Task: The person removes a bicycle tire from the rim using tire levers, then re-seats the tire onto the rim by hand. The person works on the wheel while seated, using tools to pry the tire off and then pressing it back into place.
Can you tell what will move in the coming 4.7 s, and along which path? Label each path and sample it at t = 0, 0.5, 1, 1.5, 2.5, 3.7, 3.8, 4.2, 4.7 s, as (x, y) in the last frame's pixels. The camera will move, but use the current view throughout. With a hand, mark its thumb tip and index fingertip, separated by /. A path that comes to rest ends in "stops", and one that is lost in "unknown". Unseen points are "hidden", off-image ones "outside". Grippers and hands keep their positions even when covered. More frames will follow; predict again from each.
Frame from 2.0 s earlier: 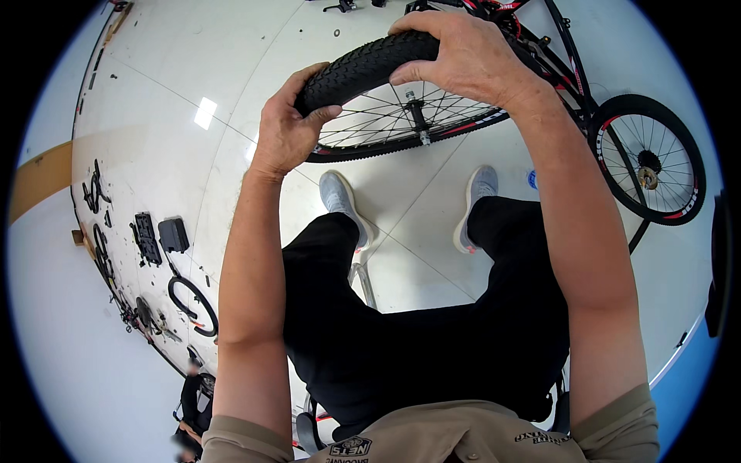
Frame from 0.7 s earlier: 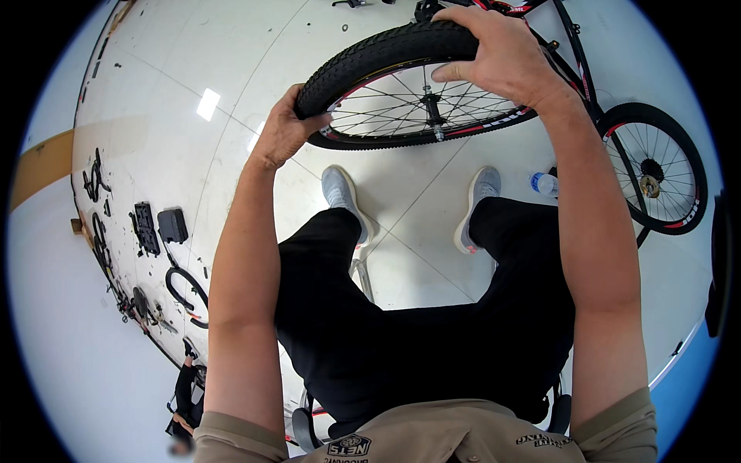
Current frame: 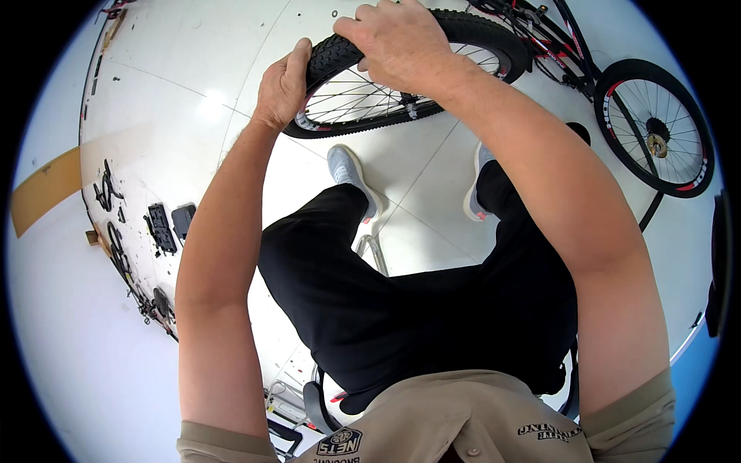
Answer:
bicycle front wheel with black knobby tire: (405, 83) (400, 78) (405, 79) (405, 84) (393, 75) (370, 108) (368, 109) (362, 98) (353, 78)
left hand: (304, 40)/(315, 71) (330, 96)/(328, 76) (335, 89)/(327, 59) (335, 91)/(325, 61) (308, 107)/(292, 96) (287, 134)/(292, 134) (288, 135)/(292, 136) (296, 112)/(303, 117) (279, 91)/(287, 95)
right hand: (369, 45)/(360, 35) (380, 60)/(362, 30) (388, 49)/(373, 23) outside (360, 156)/(353, 141) (382, 240)/(366, 192) (380, 256)/(365, 207) (383, 200)/(373, 150) (412, 63)/(397, 27)

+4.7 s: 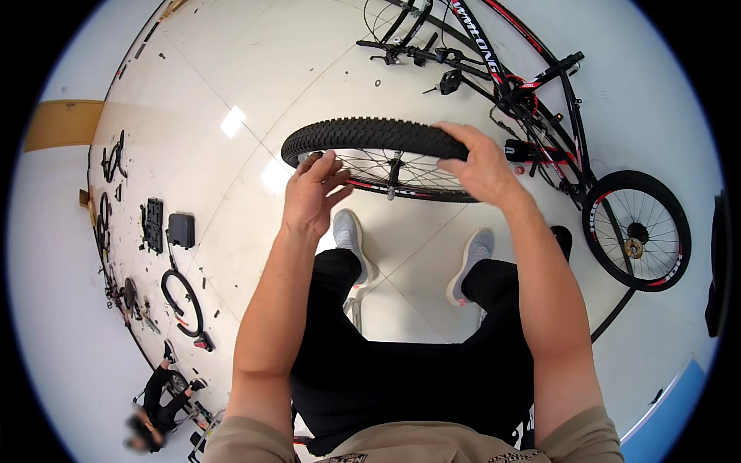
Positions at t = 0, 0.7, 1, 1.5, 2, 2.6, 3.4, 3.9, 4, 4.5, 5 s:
bicycle front wheel with black knobby tire: (391, 162) (401, 155) (406, 159) (408, 158) (399, 156) (396, 165) (404, 192) (426, 160) (427, 160) (428, 168) (434, 164)
left hand: (327, 152)/(329, 155) (317, 161)/(283, 142) (357, 137)/(343, 93) (345, 133)/(333, 110) (340, 144)/(326, 121) (372, 149)/(350, 119) (386, 161)/(361, 148) (396, 142)/(371, 124) (401, 143)/(378, 125) (421, 153)/(391, 138) (410, 144)/(386, 127)
right hand: (443, 163)/(440, 128) (471, 145)/(468, 112) (471, 152)/(464, 116) (552, 90)/(540, 88) (431, 151)/(445, 111) (421, 148)/(435, 119) (425, 149)/(436, 140) (442, 131)/(452, 112) (446, 132)/(457, 113) (461, 145)/(473, 129) (452, 138)/(466, 122)

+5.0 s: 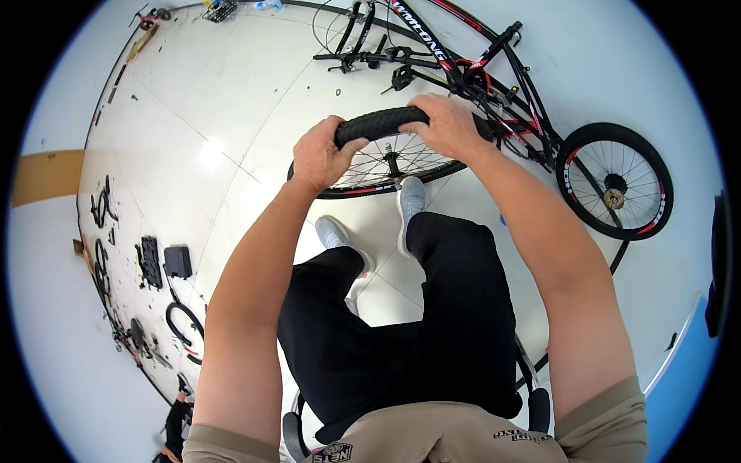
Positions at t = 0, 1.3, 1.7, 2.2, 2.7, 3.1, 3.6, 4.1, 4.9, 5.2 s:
bicycle front wheel with black knobby tire: (391, 155) (387, 144) (388, 142) (392, 141) (400, 144) (408, 138) (403, 142) (408, 154) (436, 173) (433, 177)
left hand: (365, 141)/(342, 131) (369, 131)/(351, 117) (372, 122)/(352, 117) (370, 130)/(351, 113) (343, 125)/(337, 110) (368, 118)/(351, 110) (328, 142)/(297, 131) (393, 210)/(394, 201) (344, 216)/(351, 198) (319, 220)/(329, 204)
right hand: (402, 128)/(413, 111) (399, 125)/(408, 106) (401, 120)/(410, 104) (419, 73)/(420, 85) (445, 93)/(458, 105) (463, 82)/(469, 84) (410, 113)/(421, 90) (431, 122)/(442, 98) (491, 180)/(494, 150) (486, 189)/(490, 154)

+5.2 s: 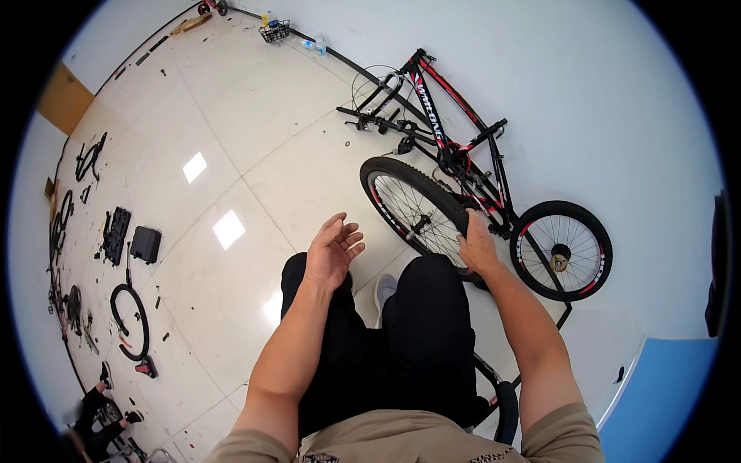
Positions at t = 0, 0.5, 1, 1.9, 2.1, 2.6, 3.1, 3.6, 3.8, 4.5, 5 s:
bicycle front wheel with black knobby tire: (420, 220) (414, 200) (406, 198) (393, 183) (396, 179) (395, 184) (392, 189) (394, 186) (391, 187) (391, 183) (381, 178)
left hand: (336, 220)/(343, 215) (339, 206)/(345, 205) (300, 200)/(309, 197) (422, 241)/(417, 227) (419, 240)/(415, 226) (427, 237)/(423, 223) (432, 241)/(428, 222) (436, 241)/(428, 217) (433, 246)/(426, 227) (438, 226)/(419, 218) (377, 187)/(373, 188)
right hand: (459, 235)/(467, 208) (446, 195)/(454, 156) (432, 196)/(434, 160) (430, 168)/(429, 133) (420, 152)/(429, 124) (413, 147)/(422, 137) (419, 154)/(428, 144) (414, 152)/(424, 144) (409, 152)/(420, 144) (405, 144)/(416, 139) (372, 154)/(374, 164)

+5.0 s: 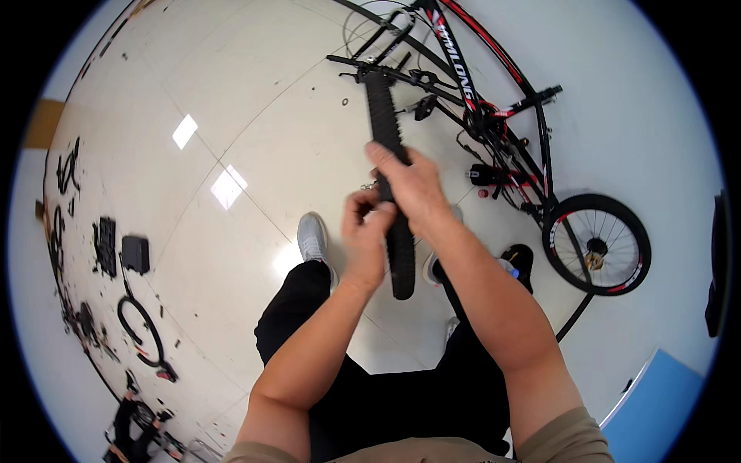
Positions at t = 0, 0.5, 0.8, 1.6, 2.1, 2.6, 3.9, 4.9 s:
bicycle front wheel with black knobby tire: (389, 185) (363, 204) (376, 199) (363, 195) stops
left hand: (383, 202)/(379, 198) (321, 174)/(346, 193) (340, 166)/(361, 187) (336, 157)/(356, 176) (335, 157)/(356, 175) (334, 153)/(353, 170) (320, 151)/(344, 166) (321, 151)/(345, 165)
right hand: (374, 151)/(377, 159) (330, 243)/(340, 232) (408, 207)/(408, 205) (402, 201)/(401, 212) (402, 203)/(400, 213) (407, 204)/(406, 210) (399, 200)/(401, 208) (397, 198)/(398, 211)

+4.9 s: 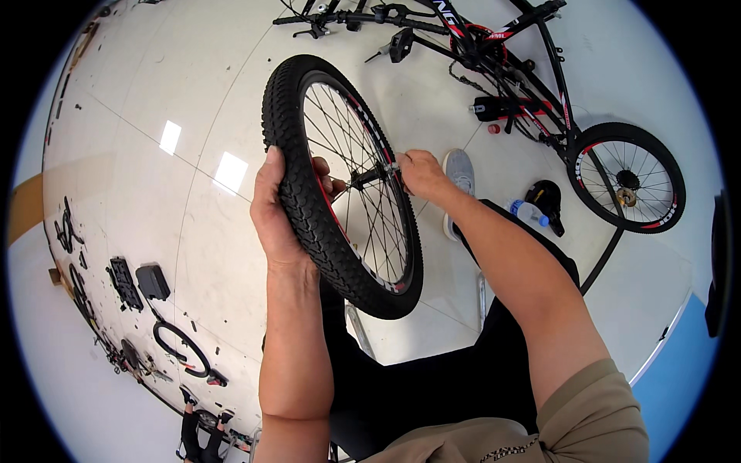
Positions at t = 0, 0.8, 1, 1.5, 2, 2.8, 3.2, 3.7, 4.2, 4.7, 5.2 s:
bicycle front wheel with black knobby tire: (346, 184) (358, 180) (357, 177) (386, 149) (385, 148) (392, 146) stops
left hand: (270, 150)/(307, 155) (261, 160)/(323, 155) (272, 160)/(318, 150) (327, 161)/(327, 161) (371, 173)/(350, 154) (369, 157)/(369, 157) (369, 166)/(366, 155) (369, 165)/(366, 158) (371, 168)/(366, 158) (370, 169)/(364, 160) (371, 170)/(361, 148)
right hand: (395, 156)/(401, 168) (351, 204)/(339, 222) (353, 168)/(335, 217) (409, 101)/(394, 147) (408, 84)/(380, 134) stops

